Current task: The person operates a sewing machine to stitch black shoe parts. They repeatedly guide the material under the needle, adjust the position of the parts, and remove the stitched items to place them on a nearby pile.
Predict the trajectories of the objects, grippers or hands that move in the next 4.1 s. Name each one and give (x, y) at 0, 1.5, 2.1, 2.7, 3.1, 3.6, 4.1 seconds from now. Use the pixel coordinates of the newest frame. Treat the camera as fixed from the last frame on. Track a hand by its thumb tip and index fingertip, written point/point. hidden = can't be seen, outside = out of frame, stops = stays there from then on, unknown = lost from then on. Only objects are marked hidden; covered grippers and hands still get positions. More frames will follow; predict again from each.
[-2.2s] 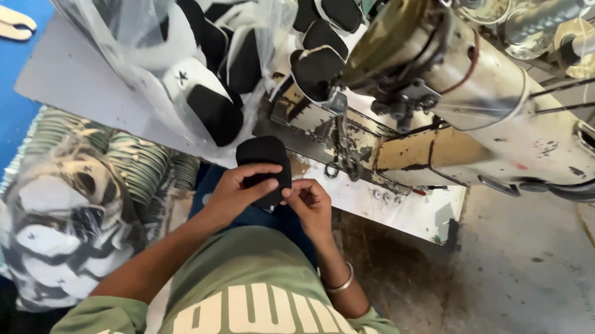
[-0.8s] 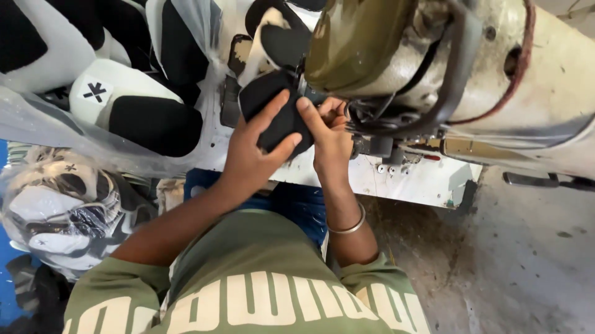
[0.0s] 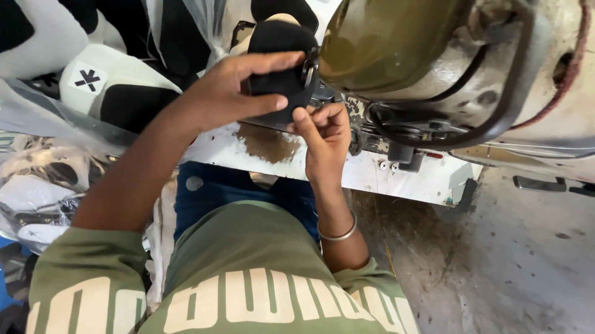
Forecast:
black shoe tongue with cream backing: (281, 70) (265, 92) (282, 69) (237, 62) (254, 49) stops
black shoe tongue with white backing: (128, 95) (128, 95) (128, 95) (128, 95) (133, 100) (186, 140) (251, 164)
left hand: (282, 102)/(295, 55) (275, 130)/(268, 104) (290, 108)/(284, 73) (256, 123)/(245, 84) (157, 123)/(112, 80) (184, 155)/(165, 146) (235, 182)/(245, 152)
right hand: (301, 115)/(317, 120) (298, 109)/(318, 116) (329, 123)/(354, 111) (503, 164)/(525, 170) (287, 157)/(292, 146) (229, 179)/(246, 140) (278, 139)/(259, 137)

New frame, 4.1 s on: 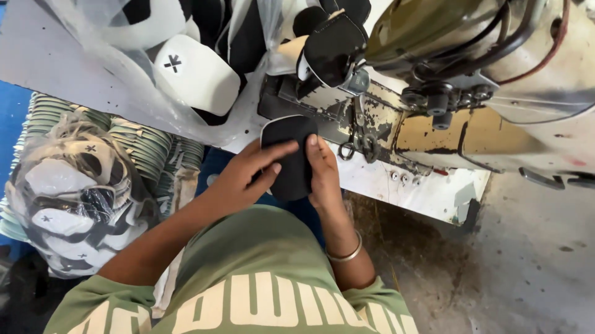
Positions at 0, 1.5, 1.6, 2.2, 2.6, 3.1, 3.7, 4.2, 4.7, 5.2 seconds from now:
black shoe tongue with white backing: (289, 156) (298, 147) (302, 141) (317, 96) (313, 86) (322, 66) (307, 49) (306, 58) (312, 78) (333, 52)
left hand: (276, 168)/(290, 143) (309, 177)/(315, 154) (317, 171)/(319, 145) (330, 129)/(332, 91) (320, 122)/(329, 83) (315, 96)/(335, 58) (319, 85)/(315, 42) (294, 81)/(283, 57) (309, 121)/(305, 102) (326, 97)/(324, 71)
right hand: (315, 138)/(298, 135) (329, 148)/(327, 140) (331, 138)/(330, 131) (343, 103)/(358, 110) (332, 114)/(349, 118) (330, 111)/(344, 117) (340, 97)/(353, 112) (339, 95)/(354, 113) (335, 103)/(351, 114) (414, 142)/(430, 154)

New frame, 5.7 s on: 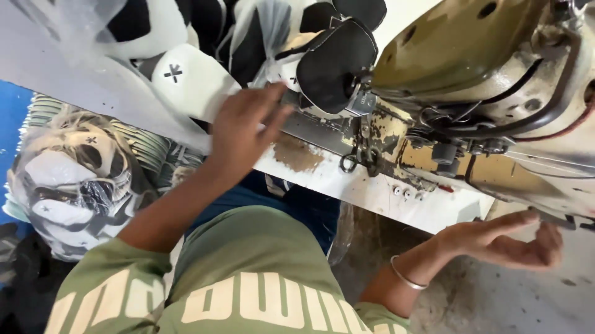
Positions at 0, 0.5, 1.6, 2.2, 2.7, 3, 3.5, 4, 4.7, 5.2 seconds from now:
black shoe tongue with white backing: (193, 82) (286, 138) (275, 145) (275, 148) (276, 146) (277, 147) (271, 144) (278, 147) (293, 161) (320, 139)
left hand: (285, 110)/(280, 78) (231, 148)/(256, 147) (276, 155)/(273, 126) (285, 169)/(285, 142) (284, 167)/(286, 143) (290, 175)/(290, 148) (293, 176)/(282, 139) (295, 180)/(297, 161) (309, 200)/(320, 169) (354, 170)/(354, 134)
right hand: (523, 212)/(536, 221) (334, 164)/(331, 141) (302, 182)/(303, 162) (301, 178)/(304, 169) (306, 184)/(304, 175) (308, 186)/(309, 167) (300, 184)/(304, 172) (308, 183)/(315, 173) (330, 178)/(331, 165) (363, 127)/(369, 128)

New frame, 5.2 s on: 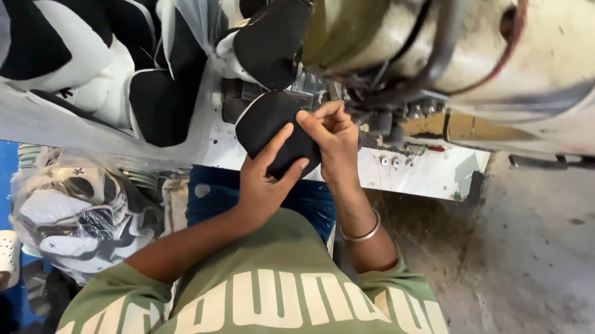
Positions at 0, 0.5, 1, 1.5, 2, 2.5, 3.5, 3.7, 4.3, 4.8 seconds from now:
black shoe tongue with white backing: (277, 133) (267, 73) (265, 55) (262, 37) (236, 55) (243, 79) (256, 40) (250, 43) (235, 36) (235, 36)
black shoe tongue with white backing: (163, 107) (163, 107) (163, 107) (163, 107) (163, 107) (163, 107) (163, 107) (163, 107) (187, 91) (242, 140)
left hand: (304, 162)/(291, 126) (282, 118)/(284, 73) (275, 93)/(280, 46) (278, 74)/(282, 27) (254, 90)/(237, 63) (253, 115)/(243, 96) (272, 78)/(270, 48) (264, 95)/(262, 60) (152, 115)/(140, 94) (224, 165)/(234, 141)
right hand: (304, 114)/(311, 114) (295, 104)/(317, 102) (297, 100)/(312, 100) (298, 85)/(316, 99) (292, 92)/(314, 102) (301, 90)/(315, 103) (478, 150)/(499, 163) (484, 149)/(507, 162) (253, 162)/(263, 140) (259, 163)/(259, 142)

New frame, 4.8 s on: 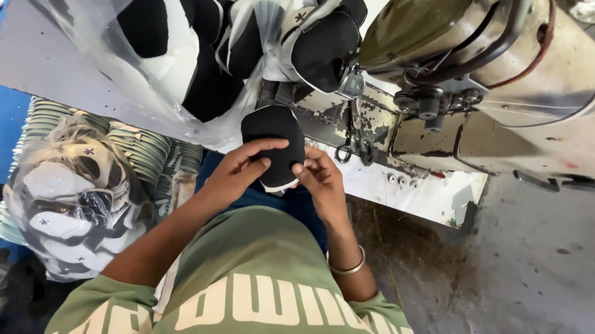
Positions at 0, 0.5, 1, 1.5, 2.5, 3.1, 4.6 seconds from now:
black shoe tongue with white backing: (273, 147) (274, 142) (275, 147) (273, 148) (298, 145) (308, 100) (298, 80)
left hand: (266, 163)/(279, 143) (272, 178)/(279, 134) (268, 162)/(284, 150) (281, 170)/(285, 152) (316, 170)/(320, 137) (324, 126)/(332, 87) (295, 93)/(290, 72)
right hand: (297, 167)/(298, 148) (298, 178)/(307, 155) (298, 176)/(302, 165) (312, 163)/(307, 161) (328, 139)/(327, 133) (329, 127)/(345, 128) (342, 101)/(355, 115)

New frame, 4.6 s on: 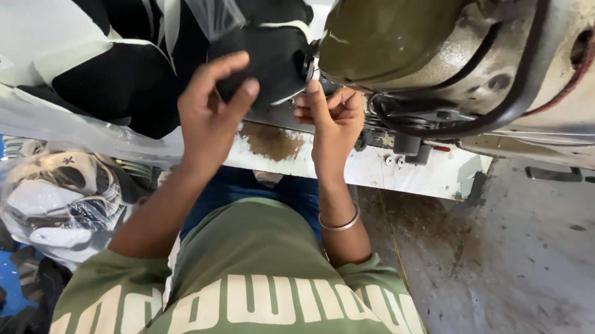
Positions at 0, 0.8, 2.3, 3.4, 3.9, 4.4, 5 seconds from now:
black shoe tongue with white backing: (260, 67) (284, 70) (282, 24) stops
black shoe tongue with white backing: (112, 82) (112, 82) (234, 117) (241, 120) (243, 124) (246, 125) (249, 128)
left hand: (253, 90)/(243, 63) (296, 108)/(292, 83) (194, 120)/(187, 103) (251, 147)/(255, 119) (256, 159)/(257, 125) (256, 153)/(266, 136) (264, 159)/(269, 139)
right hand: (315, 88)/(333, 103) (320, 108)/(337, 110) (260, 147)/(269, 116) (281, 163)/(284, 141) (279, 162)/(282, 143) (284, 160)/(283, 141) (279, 161)/(282, 149)

